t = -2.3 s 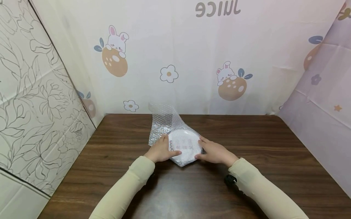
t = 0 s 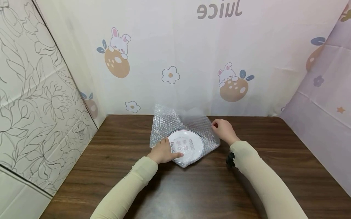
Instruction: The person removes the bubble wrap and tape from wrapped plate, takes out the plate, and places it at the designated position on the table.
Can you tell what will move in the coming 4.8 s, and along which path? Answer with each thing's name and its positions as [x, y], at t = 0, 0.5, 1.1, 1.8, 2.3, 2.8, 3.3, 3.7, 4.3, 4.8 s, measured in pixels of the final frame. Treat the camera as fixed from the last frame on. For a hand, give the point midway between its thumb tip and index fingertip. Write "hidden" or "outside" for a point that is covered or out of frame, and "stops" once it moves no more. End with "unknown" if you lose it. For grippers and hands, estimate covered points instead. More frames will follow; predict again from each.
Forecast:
right hand: [218, 127] [221, 130] [213, 121] [203, 135] [204, 137] unknown

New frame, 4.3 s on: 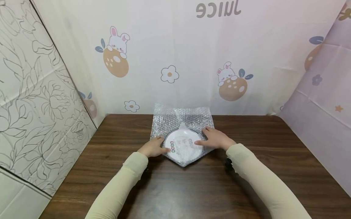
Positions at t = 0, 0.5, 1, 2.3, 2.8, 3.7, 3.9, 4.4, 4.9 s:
clear bubble wrap sheet: [183, 134] [183, 134] [183, 133] [183, 135] [185, 137] [186, 140] stops
right hand: [204, 135] [200, 132] [203, 132] [223, 142] [225, 152] [220, 167] [221, 166] [220, 147] [216, 135]

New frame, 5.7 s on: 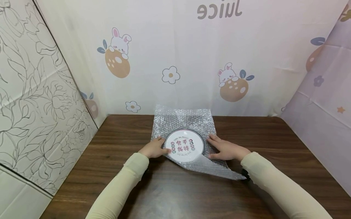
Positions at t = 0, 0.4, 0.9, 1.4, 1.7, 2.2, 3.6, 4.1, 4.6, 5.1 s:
clear bubble wrap sheet: [186, 142] [186, 142] [186, 142] [186, 142] [187, 142] [186, 142] [187, 146] [186, 147] [186, 149] [186, 151]

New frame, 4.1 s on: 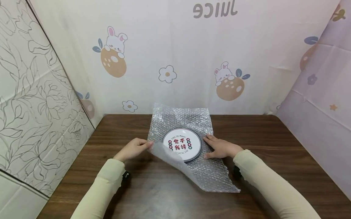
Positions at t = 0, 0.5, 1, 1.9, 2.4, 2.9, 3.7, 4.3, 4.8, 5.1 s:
clear bubble wrap sheet: [184, 146] [184, 147] [183, 150] [184, 153] stops
left hand: [156, 148] [156, 155] [157, 157] [163, 159] [166, 160] unknown

